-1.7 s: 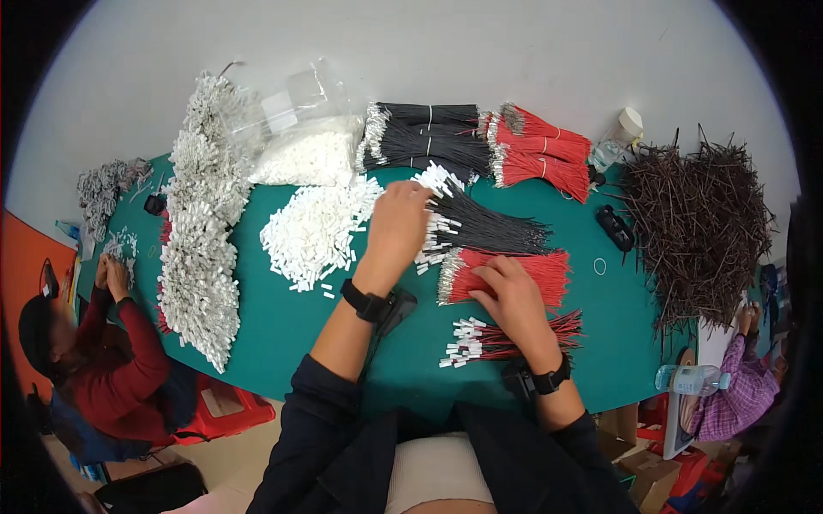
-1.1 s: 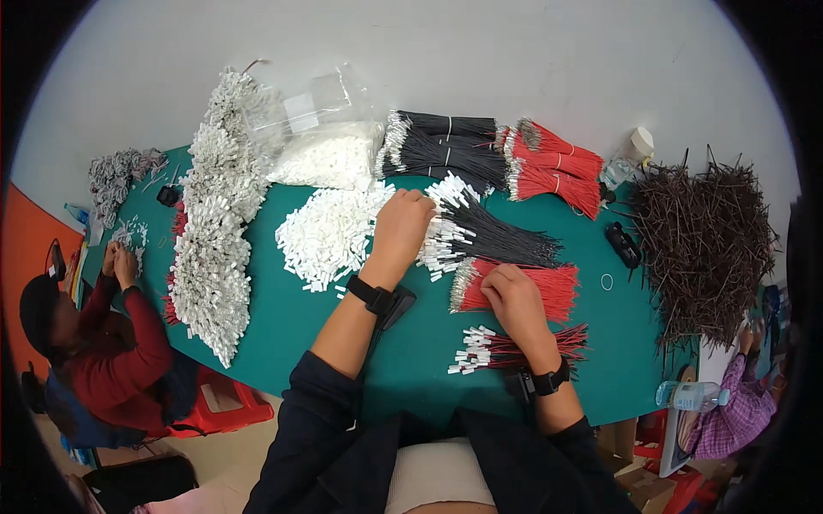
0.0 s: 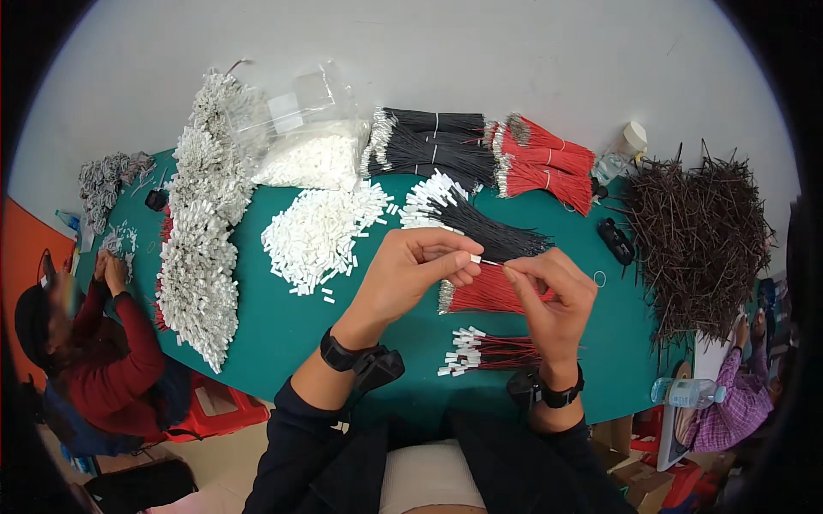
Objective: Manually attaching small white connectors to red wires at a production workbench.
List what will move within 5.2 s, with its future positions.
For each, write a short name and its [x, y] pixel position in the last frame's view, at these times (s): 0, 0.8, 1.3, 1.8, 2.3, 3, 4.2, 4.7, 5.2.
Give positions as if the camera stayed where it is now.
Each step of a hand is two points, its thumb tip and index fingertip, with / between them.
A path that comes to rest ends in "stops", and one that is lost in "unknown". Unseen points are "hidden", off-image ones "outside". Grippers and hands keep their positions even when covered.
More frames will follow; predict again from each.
black wire with white connector: [486, 261] [485, 263] [483, 265] [484, 267] [484, 273] [494, 337] hidden hidden hidden
red wire: [504, 266] [503, 266] [500, 267] [500, 270] [496, 274] [496, 336] hidden hidden hidden
black wire with white connector: hidden hidden hidden hidden hidden hidden [501, 250] [503, 262] [493, 265]
red wire: hidden hidden hidden hidden hidden hidden [501, 284] [518, 280] [510, 271]
left hand: [467, 256]/[477, 248] [469, 267]/[471, 251] [469, 269]/[468, 255] [469, 271]/[468, 258] [474, 274]/[476, 266] [427, 233]/[423, 220] [455, 232]/[462, 235] [468, 250]/[469, 252] [477, 263]/[480, 265]
right hand: [509, 271]/[514, 263] [510, 269]/[518, 262] [507, 272]/[514, 264] [506, 274]/[513, 267] [496, 276]/[502, 267] [501, 331]/[503, 325] [488, 283]/[492, 279] [517, 286]/[518, 278] [516, 276]/[522, 266]

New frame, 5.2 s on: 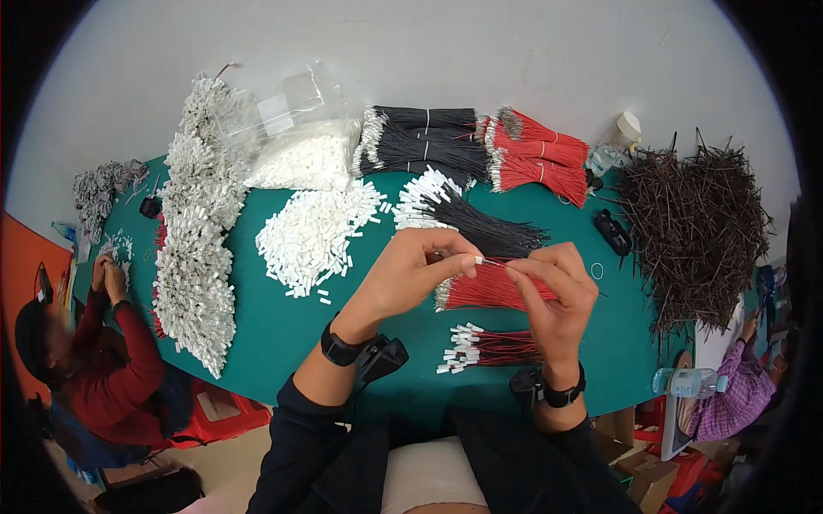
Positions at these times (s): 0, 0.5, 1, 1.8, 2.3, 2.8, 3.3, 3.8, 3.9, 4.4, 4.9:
black wire with white connector: [489, 261] [488, 262] [486, 269] [491, 272] [491, 334] hidden hidden hidden hidden hidden hidden
red wire: [505, 266] [504, 266] [496, 270] [499, 274] [493, 334] hidden hidden hidden hidden hidden hidden
black wire with white connector: hidden hidden hidden hidden hidden [453, 209] [484, 238] [498, 251] [489, 250] [493, 256] [492, 259]
red wire: hidden hidden hidden hidden hidden hidden [501, 275] [524, 268] [515, 258] [510, 260] [507, 263]
left hand: [472, 260]/[476, 261] [473, 262]/[477, 260] [478, 270]/[481, 267] [484, 273]/[485, 273] [411, 198]/[416, 185] [422, 200]/[422, 193] [441, 229]/[445, 226] [463, 247]/[468, 234] [467, 251]/[473, 236] [471, 259]/[474, 244] [474, 261]/[475, 247]
right hand: [512, 271]/[518, 261] [510, 274]/[516, 264] [500, 273]/[506, 267] [500, 279]/[503, 274] [503, 331]/[505, 321] [481, 283]/[483, 279] [492, 275]/[493, 272] [520, 274]/[523, 263] [519, 264]/[521, 255] [516, 265]/[519, 255] [513, 270]/[519, 262]

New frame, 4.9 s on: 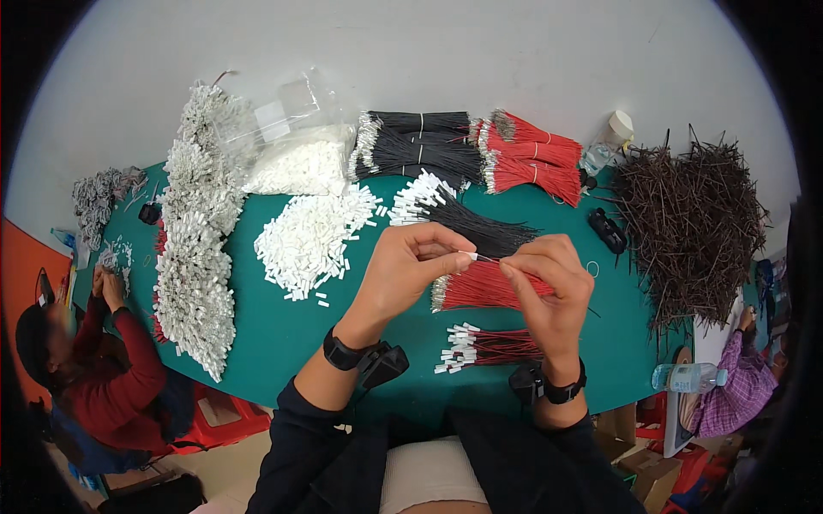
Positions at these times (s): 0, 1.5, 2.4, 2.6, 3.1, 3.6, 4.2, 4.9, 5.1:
black wire with white connector: [486, 258] [493, 317] hidden hidden hidden hidden hidden hidden hidden
red wire: [500, 262] [503, 317] hidden hidden hidden hidden hidden hidden hidden
black wire with white connector: hidden hidden [471, 237] [461, 236] [473, 260] [477, 266] [476, 267] [476, 272] [480, 275]
red wire: hidden hidden [491, 275] [501, 277] [518, 270] [514, 270] [516, 273] [513, 278] [509, 278]
left hand: [467, 261]/[469, 247] [412, 247]/[410, 232] [439, 231]/[435, 229] [447, 235]/[449, 234] [468, 259]/[469, 259] [473, 265]/[474, 267] [472, 267]/[472, 268] stops
right hand: [506, 268]/[512, 260] [505, 316]/[506, 310] [481, 273]/[482, 269] [490, 275]/[488, 271] [516, 275]/[522, 267] [514, 274]/[521, 269] [515, 279]/[521, 270] [512, 284]/[517, 275] [509, 283]/[515, 274]

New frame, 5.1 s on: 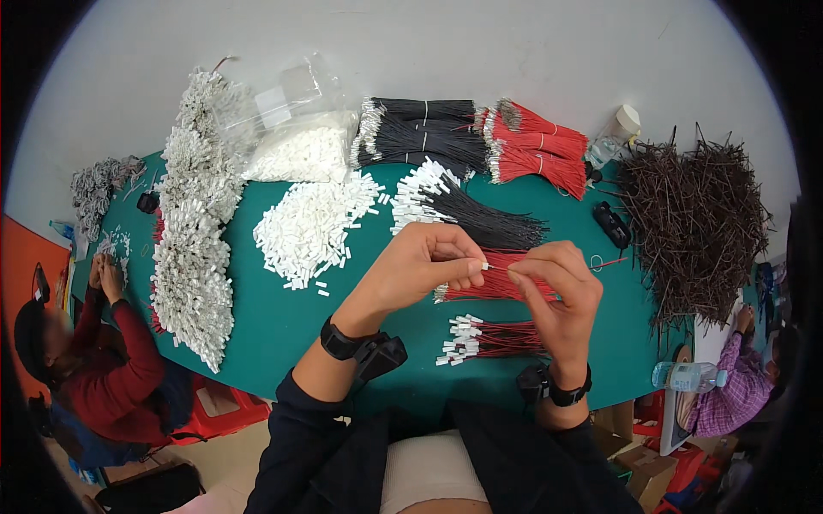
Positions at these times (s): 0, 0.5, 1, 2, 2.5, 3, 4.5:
red wire: [514, 270] [506, 268] [503, 267] [497, 267] hidden hidden hidden
black wire with white connector: hidden hidden hidden hidden hidden [442, 216] [481, 258]
left hand: [479, 262]/[482, 264] [476, 262]/[481, 262] [477, 262]/[481, 262] [476, 256]/[483, 262] [415, 220]/[416, 212] [415, 216]/[412, 209] [471, 254]/[472, 253]
right hand: [515, 275]/[521, 266] [512, 273]/[515, 262] [511, 271]/[514, 264] [504, 271]/[505, 264] [499, 316]/[503, 308] [476, 272]/[478, 268] [499, 268]/[505, 259]

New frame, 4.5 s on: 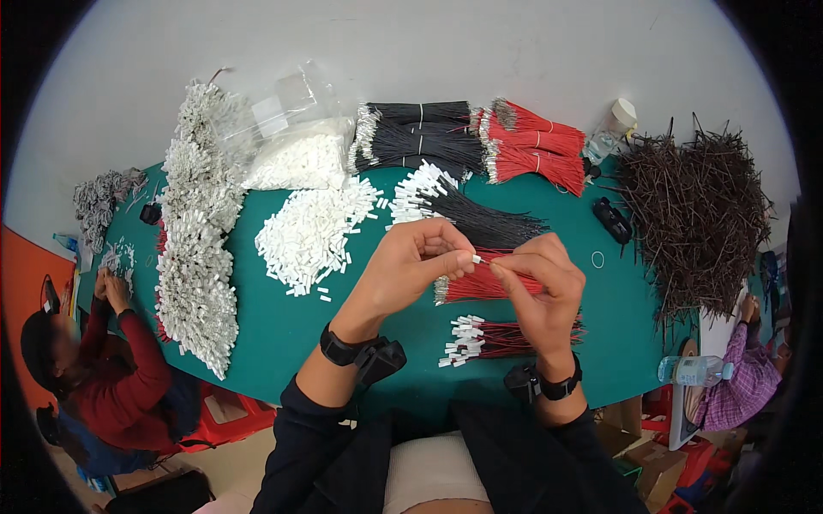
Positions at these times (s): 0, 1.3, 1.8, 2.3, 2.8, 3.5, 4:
black wire with white connector: hidden hidden [451, 229] [456, 230] [478, 257] [480, 252] [482, 260]
red wire: hidden hidden [490, 263] [516, 278] [503, 259] [510, 263] [506, 265]
left hand: [468, 256]/[469, 254] [437, 246]/[440, 240] [439, 226]/[440, 219] [451, 230]/[453, 216] [476, 262]/[480, 254] [473, 257]/[477, 245] [476, 265]/[479, 252]
right hand: [497, 269]/[502, 260] [478, 276]/[481, 272] [476, 262]/[478, 259] [493, 271]/[493, 268] [507, 264]/[510, 254] [512, 267]/[516, 258] [506, 268]/[513, 260]

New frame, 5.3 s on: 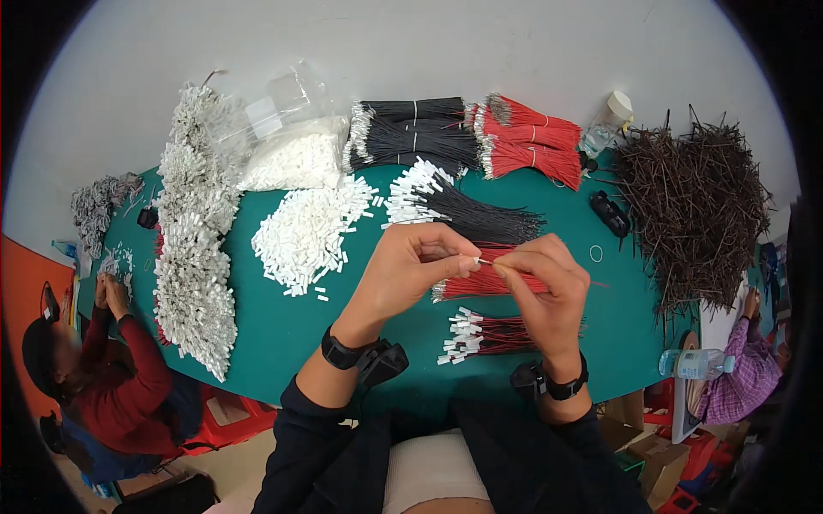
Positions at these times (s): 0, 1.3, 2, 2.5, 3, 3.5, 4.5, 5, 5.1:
black wire with white connector: [477, 261] [490, 286] hidden hidden hidden hidden hidden hidden hidden
red wire: [496, 265] [510, 288] hidden hidden hidden hidden hidden hidden hidden
black wire with white connector: hidden hidden hidden [422, 212] [439, 232] [464, 250] [473, 262] [472, 258] [470, 255]
left hand: [470, 261]/[474, 252] [417, 232]/[418, 218] [419, 226]/[416, 223] [418, 214]/[416, 208] [431, 229]/[434, 219] [461, 258]/[465, 241] [467, 268]/[471, 257] [464, 265]/[468, 253] [463, 259]/[467, 245]
right hand: [498, 269]/[505, 259] [505, 287]/[507, 284] [469, 269]/[470, 265] [475, 259]/[475, 260] [495, 262]/[500, 255] [503, 265]/[509, 254] [490, 268]/[494, 259] [482, 264]/[487, 254] [486, 264]/[491, 253]

